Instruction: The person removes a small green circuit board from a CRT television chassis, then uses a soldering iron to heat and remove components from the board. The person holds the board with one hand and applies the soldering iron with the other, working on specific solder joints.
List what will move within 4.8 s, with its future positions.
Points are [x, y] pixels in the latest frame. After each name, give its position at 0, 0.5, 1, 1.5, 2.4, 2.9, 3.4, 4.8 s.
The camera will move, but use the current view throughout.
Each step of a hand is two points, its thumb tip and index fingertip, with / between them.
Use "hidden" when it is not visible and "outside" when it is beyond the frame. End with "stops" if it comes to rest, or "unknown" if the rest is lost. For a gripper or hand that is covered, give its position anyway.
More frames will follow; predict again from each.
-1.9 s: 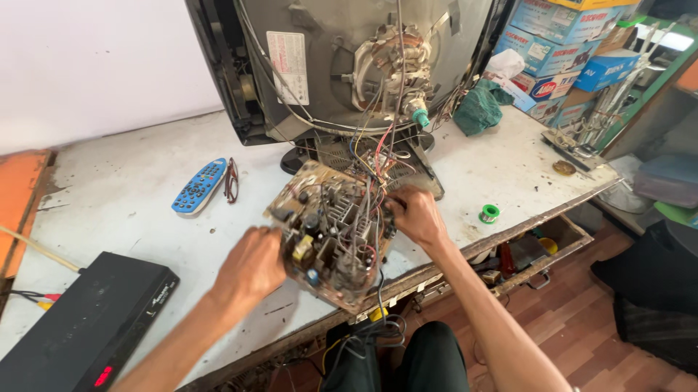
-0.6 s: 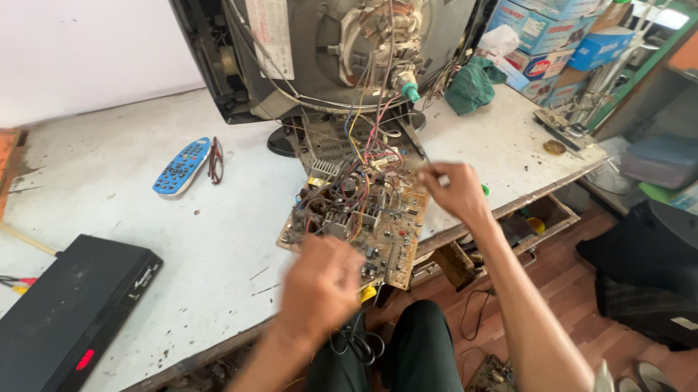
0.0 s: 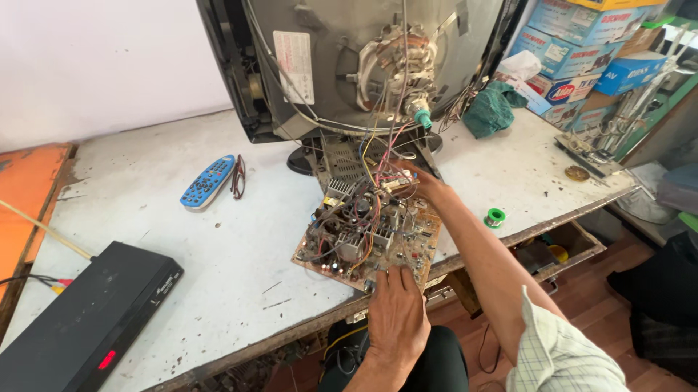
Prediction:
large brown circuit board: [369, 237] [375, 240] [399, 239] [435, 281] [342, 280] [342, 280] [340, 274] [387, 288]
left hand: [412, 303]/[404, 277] [405, 323]/[395, 282] [385, 327]/[389, 269] [331, 269]/[373, 248] [286, 223]/[304, 215] [436, 391]/[430, 383] [406, 355]/[403, 344] [309, 359]/[325, 339]
right hand: [416, 194]/[389, 180] [393, 197]/[369, 169] [431, 182]/[417, 174] [518, 275]/[514, 266] [403, 380]/[400, 352] [369, 197]/[356, 188] [343, 199]/[325, 190] [455, 234]/[451, 227]

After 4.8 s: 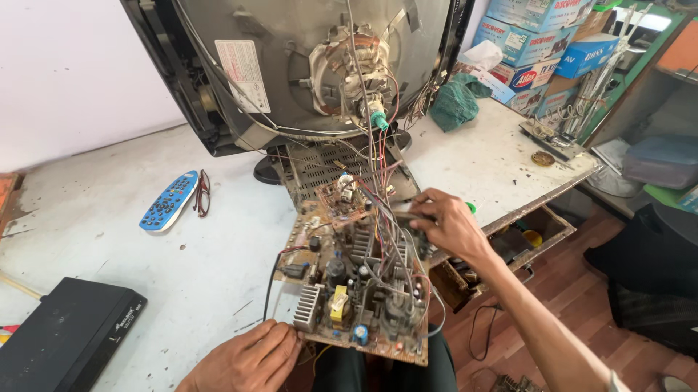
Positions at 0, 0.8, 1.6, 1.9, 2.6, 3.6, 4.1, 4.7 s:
large brown circuit board: [354, 283] [371, 252] [339, 241] [334, 239] [378, 240] [342, 240] stops
small green circuit board: [344, 200] [344, 200] [344, 200] [339, 173] hidden [396, 278] [382, 236] [366, 301]
left hand: [280, 361]/[294, 339] [261, 261]/[271, 245] [272, 215]/[279, 210] [333, 198]/[347, 155] [346, 249]/[345, 243] [401, 346]/[421, 321] [377, 285]/[372, 272] [370, 345]/[367, 348]
right hand: [415, 224]/[411, 219] [466, 223]/[483, 209] [398, 250]/[407, 241] [387, 244]/[399, 236] [398, 257]/[405, 239] [356, 162]/[365, 148] [318, 175]/[313, 151] [368, 318]/[376, 280]

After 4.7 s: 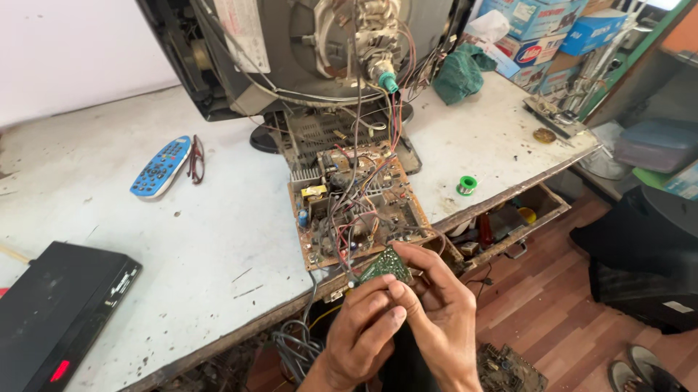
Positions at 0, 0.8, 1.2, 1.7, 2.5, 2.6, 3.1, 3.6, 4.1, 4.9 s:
small green circuit board: [385, 269] [310, 311] [362, 292] [400, 282] [404, 282] [404, 282] [404, 282] [396, 280] [391, 286] [399, 296]
yellow soldering iron: hidden outside outside outside outside outside [631, 388] [494, 325] [463, 304] [468, 312]
left hand: [397, 309]/[399, 311] [311, 345]/[295, 286] outside outside outside outside [425, 317]/[375, 260] [412, 297]/[380, 253] [408, 300]/[377, 257] [412, 311]/[386, 267]
right hand: [395, 283]/[402, 247] [321, 318]/[344, 273] [355, 321]/[386, 282] [406, 316]/[442, 285] outside outside outside/[624, 387] [535, 357]/[526, 343] [496, 326]/[491, 321] [498, 337]/[496, 336]

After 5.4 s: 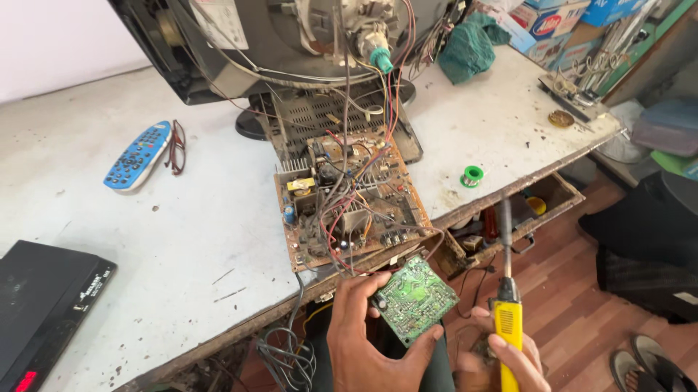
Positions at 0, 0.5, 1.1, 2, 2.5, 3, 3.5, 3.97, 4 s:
large brown circuit board: [349, 204] [349, 204] [349, 207] [341, 206] [339, 214] [303, 200] [281, 183] stops
small green circuit board: [413, 299] [475, 323] [537, 307] [576, 217] [563, 254] [500, 251] [395, 251] [361, 266] [361, 267]
yellow soldering iron: [507, 316] [557, 326] [643, 311] [654, 218] [667, 266] [585, 250] [447, 238] [419, 273] [417, 275]
left hand: [434, 332]/[388, 275] [484, 375]/[431, 301] [324, 182]/[336, 157] [335, 284]/[299, 210] [332, 258]/[311, 217] [274, 225]/[253, 199] [245, 241]/[203, 196] [364, 294]/[345, 277] [363, 292]/[345, 275]
right hand: [505, 337]/[494, 315] [538, 336]/[507, 287] [629, 343]/[562, 278] [569, 265]/[659, 247] [561, 310]/[668, 294] [503, 305]/[583, 274] [383, 293]/[452, 257] [354, 309]/[412, 294] [353, 312]/[409, 297]

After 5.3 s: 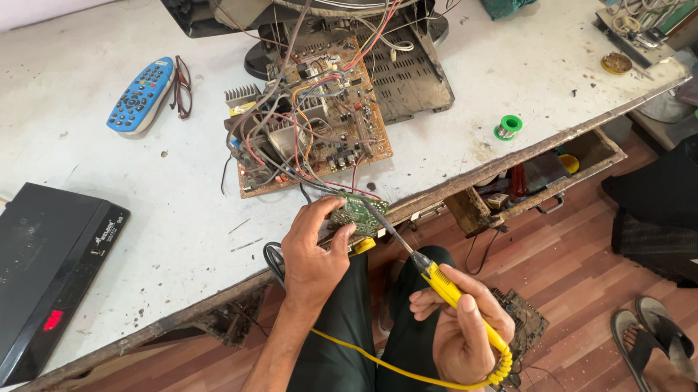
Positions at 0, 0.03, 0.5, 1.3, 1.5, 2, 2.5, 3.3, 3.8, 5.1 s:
yellow soldering iron: [436, 278] [436, 278] [440, 273] [436, 262] [436, 262] [435, 260] [442, 241] [465, 251] [428, 279] [399, 290]
left hand: [351, 225]/[339, 202] [352, 224]/[339, 203] [350, 215]/[338, 208] [346, 213]/[340, 202] [341, 214]/[341, 200] [341, 217]/[341, 203] [340, 220]/[338, 207] [219, 206]/[215, 196] [272, 212]/[273, 195] [348, 245]/[346, 192]
right hand: [473, 298]/[449, 268] [472, 297]/[449, 267] [478, 289]/[451, 263] [471, 274]/[445, 251] [472, 275]/[446, 251] [470, 271]/[443, 249] [473, 241]/[447, 226] [493, 264]/[473, 239] [454, 296]/[447, 270] [415, 306]/[414, 280]

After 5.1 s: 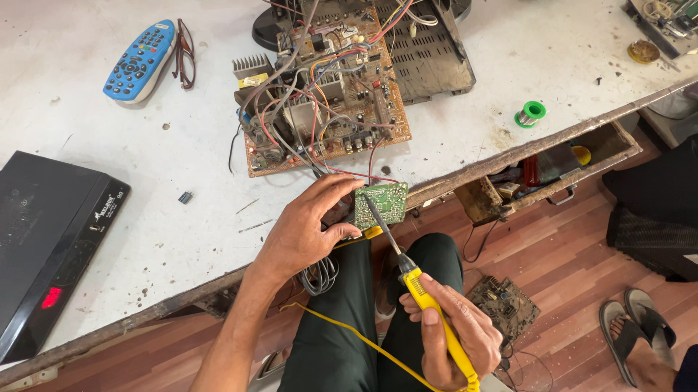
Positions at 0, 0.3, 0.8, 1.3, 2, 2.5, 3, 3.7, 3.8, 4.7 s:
yellow soldering iron: [414, 283] [414, 282] [414, 282] [411, 287] [408, 284] [404, 285] [412, 280] [426, 274] [425, 274] [405, 285]
right hand: [432, 299]/[431, 273] [431, 299]/[430, 274] [428, 299]/[429, 273] [425, 305]/[426, 276] [421, 301]/[425, 274] [418, 302]/[422, 274] [431, 297]/[430, 272] [454, 290]/[438, 263] [454, 291]/[439, 264] [416, 304]/[419, 277]

